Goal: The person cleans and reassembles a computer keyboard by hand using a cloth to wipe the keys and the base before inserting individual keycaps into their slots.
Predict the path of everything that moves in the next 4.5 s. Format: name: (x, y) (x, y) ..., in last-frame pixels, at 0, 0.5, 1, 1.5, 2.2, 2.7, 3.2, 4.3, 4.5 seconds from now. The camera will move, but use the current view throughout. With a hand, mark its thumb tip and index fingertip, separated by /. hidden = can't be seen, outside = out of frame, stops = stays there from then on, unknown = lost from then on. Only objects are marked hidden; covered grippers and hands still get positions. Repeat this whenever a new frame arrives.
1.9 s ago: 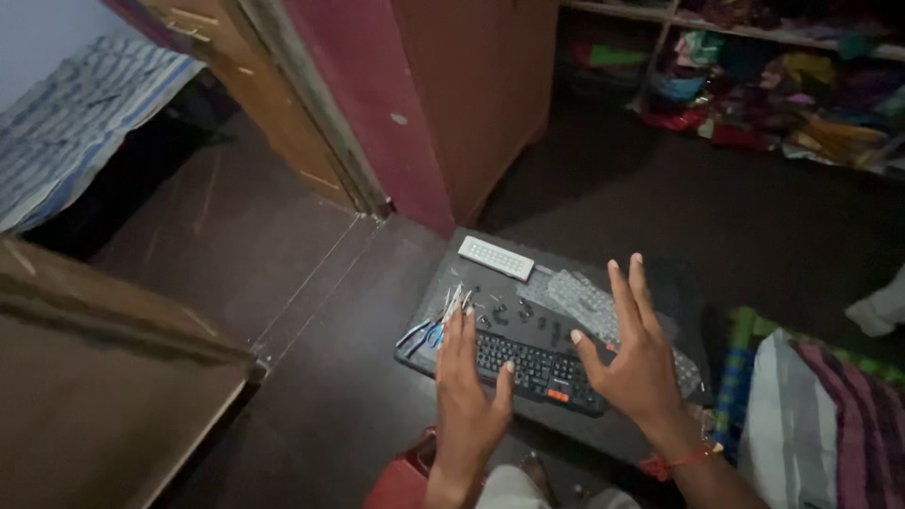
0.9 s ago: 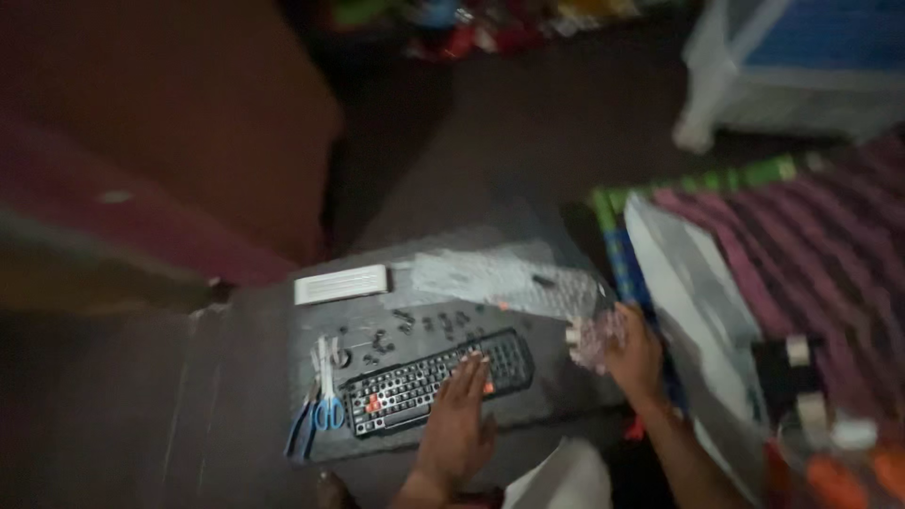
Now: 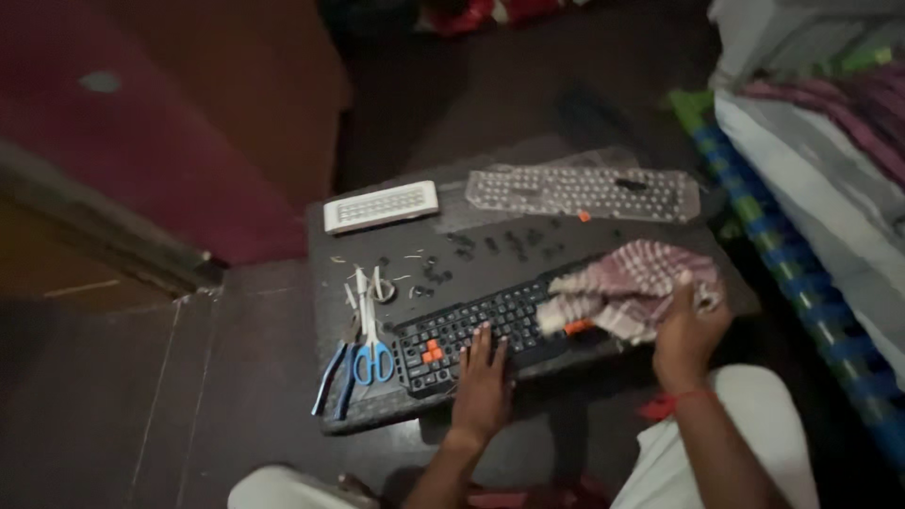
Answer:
red and white checked cloth: (636, 288) (591, 281) (503, 298) (632, 263) (566, 287) (562, 290) (563, 278) (570, 307) (571, 292)
small black keycap: hidden hidden hidden hidden hidden hidden hidden (443, 455) (468, 455)
left hand: (510, 383)/(501, 339) (465, 406)/(445, 356) (451, 409)/(442, 357) (456, 380)/(410, 356) (442, 400)/(412, 364) (435, 386)/(414, 351) (432, 376)/(409, 342) (452, 461)/(451, 454) (474, 451)/(473, 451)
right hand: (685, 275)/(688, 271) (562, 319)/(570, 290) (504, 322)/(496, 320) (614, 276)/(636, 242) (542, 341)/(544, 311) (535, 348)/(534, 324) (542, 341)/(536, 318) (540, 380)/(538, 362) (541, 362)/(535, 339)

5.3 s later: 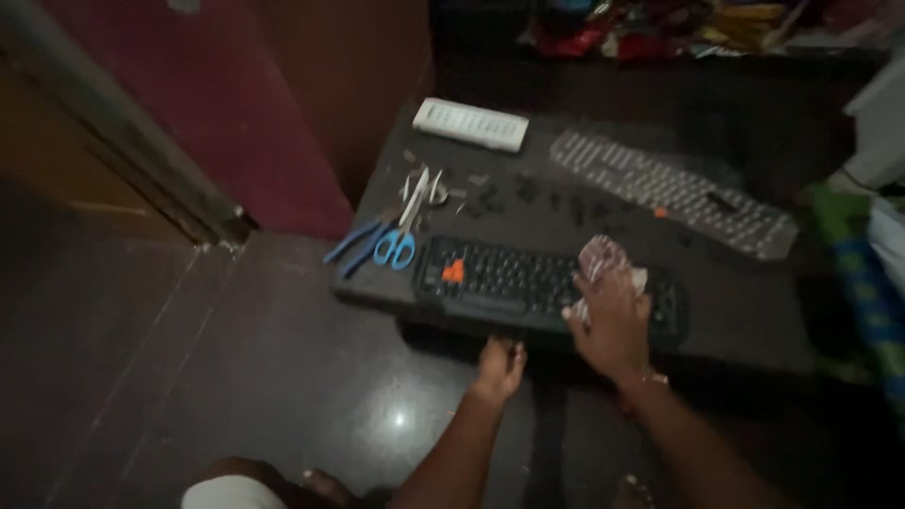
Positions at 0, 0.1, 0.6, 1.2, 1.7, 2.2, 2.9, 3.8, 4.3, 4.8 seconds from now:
red and white checked cloth: (607, 269) (611, 256) (610, 254) (550, 255) (517, 239) (518, 258) (728, 257) (440, 248) (723, 251) (723, 242)
small black keycap: (511, 349) (516, 349) (521, 372) hidden hidden (478, 283) (497, 273) hidden hidden (480, 284)
left hand: (503, 330)/(509, 327) (508, 331)/(511, 329) (521, 355)/(524, 352) (552, 292)/(560, 274) (515, 281)/(519, 261) (482, 279)/(480, 265) (496, 268)/(501, 262) (449, 281)/(429, 267) (454, 288)/(431, 277) (472, 278)/(478, 266)
right hand: (567, 313)/(581, 276) (571, 305)/(584, 270) (590, 298)/(595, 267) (575, 289)/(559, 250) (543, 265)/(529, 234) (530, 299)/(513, 264) (711, 281)/(752, 240) (434, 261)/(426, 245) (725, 269)/(720, 235) (689, 252)/(724, 222)

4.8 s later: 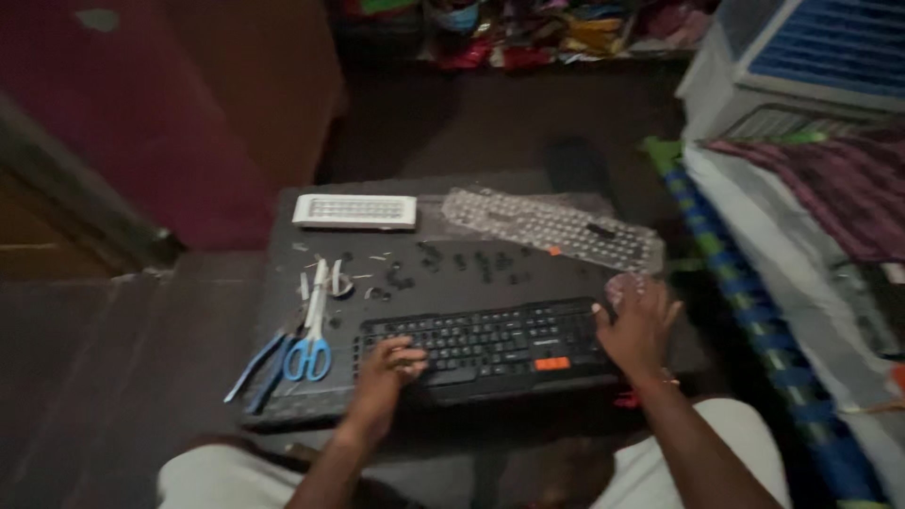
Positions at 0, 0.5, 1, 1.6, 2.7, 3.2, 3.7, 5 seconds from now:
red and white checked cloth: (628, 296) (663, 316) stops
small black keycap: (412, 359) (452, 351) (468, 346) (432, 326) (451, 333) stops
left hand: (403, 355)/(409, 340) (455, 357)/(452, 324) (446, 359)/(437, 337) (445, 375)/(420, 342) (442, 367)/(435, 339) (445, 374)/(434, 329) (443, 370)/(437, 329) (447, 377)/(442, 340)
right hand: (600, 307)/(626, 279) (464, 353)/(449, 337) (474, 339)/(471, 336) (434, 326)/(432, 316) (456, 326)/(454, 324) (454, 332)/(454, 326) (457, 324)/(461, 315) (456, 322)/(456, 319)

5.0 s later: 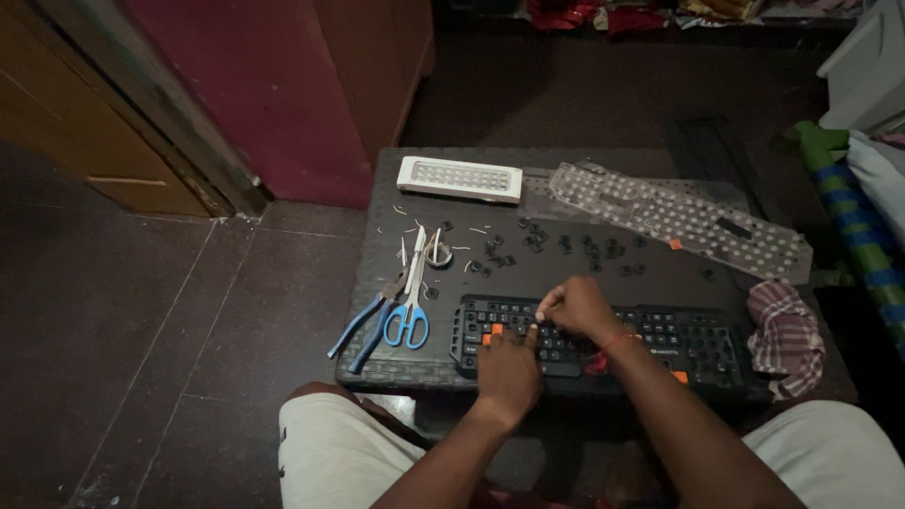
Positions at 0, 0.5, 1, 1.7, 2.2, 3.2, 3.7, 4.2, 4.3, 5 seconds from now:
red and white checked cloth: (785, 336) (785, 336) (785, 336) (785, 336) (785, 336) (785, 336) (785, 336) (785, 336) (778, 315) (712, 301)
small black keycap: (539, 321) (540, 318) (577, 315) (713, 341) (691, 346) (689, 349) (682, 350) hidden hidden hidden
left hand: (534, 370)/(531, 330) (541, 367)/(532, 328) (543, 374)/(541, 348) (635, 432)/(633, 378) (684, 436)/(686, 373) (668, 445)/(677, 371) (671, 451)/(676, 370) (683, 436)/(679, 370) (672, 411)/(676, 358) (588, 277)/(586, 256)
right hand: (543, 312)/(542, 309) (540, 314)/(540, 312) (585, 312)/(580, 313) (718, 344)/(712, 341) (700, 344)/(691, 340) (690, 344)/(687, 339) (687, 346)/(692, 333) (746, 327)/(789, 289) (754, 331)/(786, 295) (718, 283)/(709, 269)

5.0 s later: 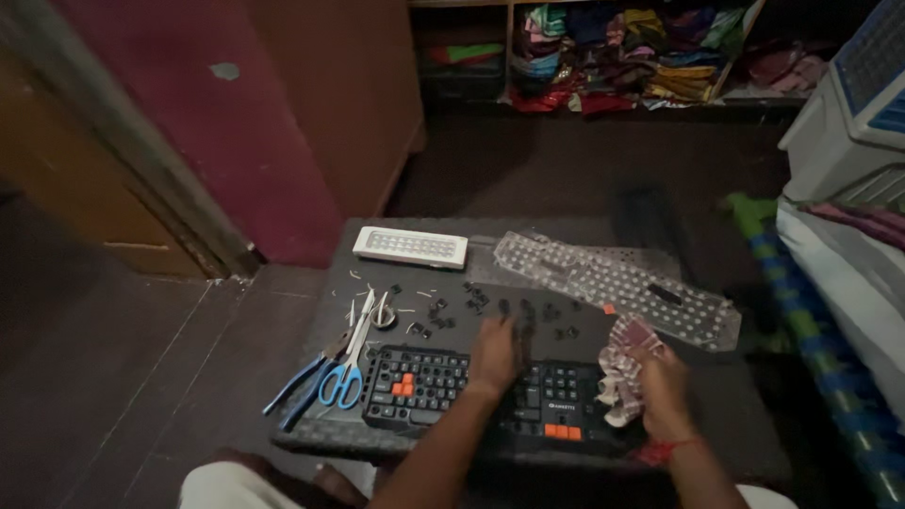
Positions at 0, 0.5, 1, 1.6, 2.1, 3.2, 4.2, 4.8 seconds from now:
red and white checked cloth: (628, 368) (599, 359) (572, 365) (664, 399) (677, 408) stops
small black keycap: (526, 307) (530, 311) (557, 373) (527, 396) (503, 415) (489, 412) (404, 382) hidden
left hand: (514, 342)/(514, 321) (527, 316)/(534, 310) (572, 379)/(581, 366) (519, 402)/(525, 389) (509, 432)/(506, 410) (482, 508)/(442, 439) (433, 471)/(395, 428) (417, 432)/(398, 414)
right hand: (635, 349)/(630, 335) (596, 343)/(598, 326) (574, 340)/(583, 337) (629, 374)/(646, 354) (514, 409)/(509, 404) (488, 411)/(489, 403) (414, 393)/(417, 386) (499, 350)/(496, 350)

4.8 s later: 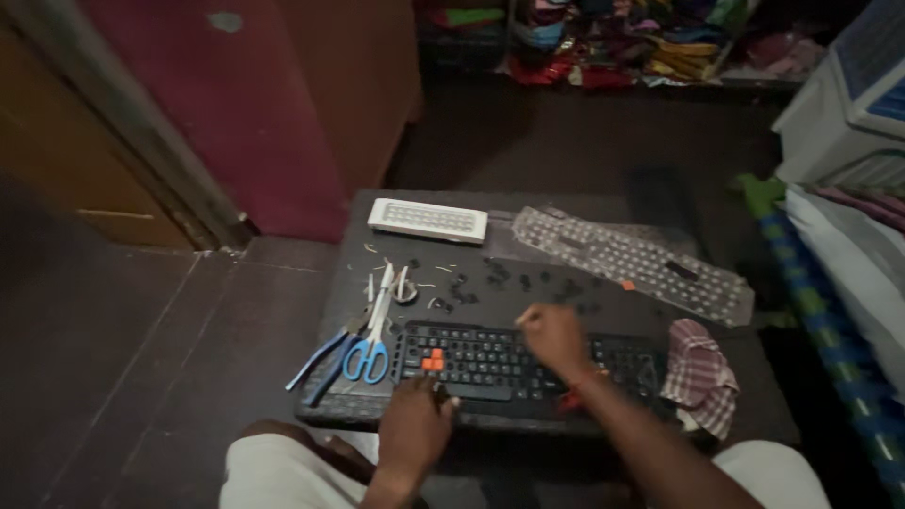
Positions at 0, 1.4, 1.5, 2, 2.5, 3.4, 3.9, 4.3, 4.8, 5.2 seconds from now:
red and white checked cloth: (699, 376) (699, 376) (699, 376) (693, 355) (575, 370) (589, 328) stops
small black keycap: hidden (547, 372) (552, 383) (557, 393) (531, 397) (474, 371) (460, 336) (455, 341) stops
left hand: (454, 401)/(432, 384) (543, 391)/(539, 351) (556, 398)/(556, 360) (560, 404)/(556, 384) (528, 401)/(529, 388) (470, 370)/(470, 365) (439, 349)/(438, 340) (440, 355)/(439, 341) (439, 362)/(439, 345) (440, 363)/(440, 347)
right hand: (527, 322)/(523, 322) (557, 364)/(548, 376) (559, 379)/(548, 393) (670, 355)/(691, 332) (580, 389)/(592, 355) (497, 363)/(491, 344) (462, 330)/(463, 324) (457, 336)/(463, 331) (455, 339)/(457, 337) (463, 334)/(465, 329)

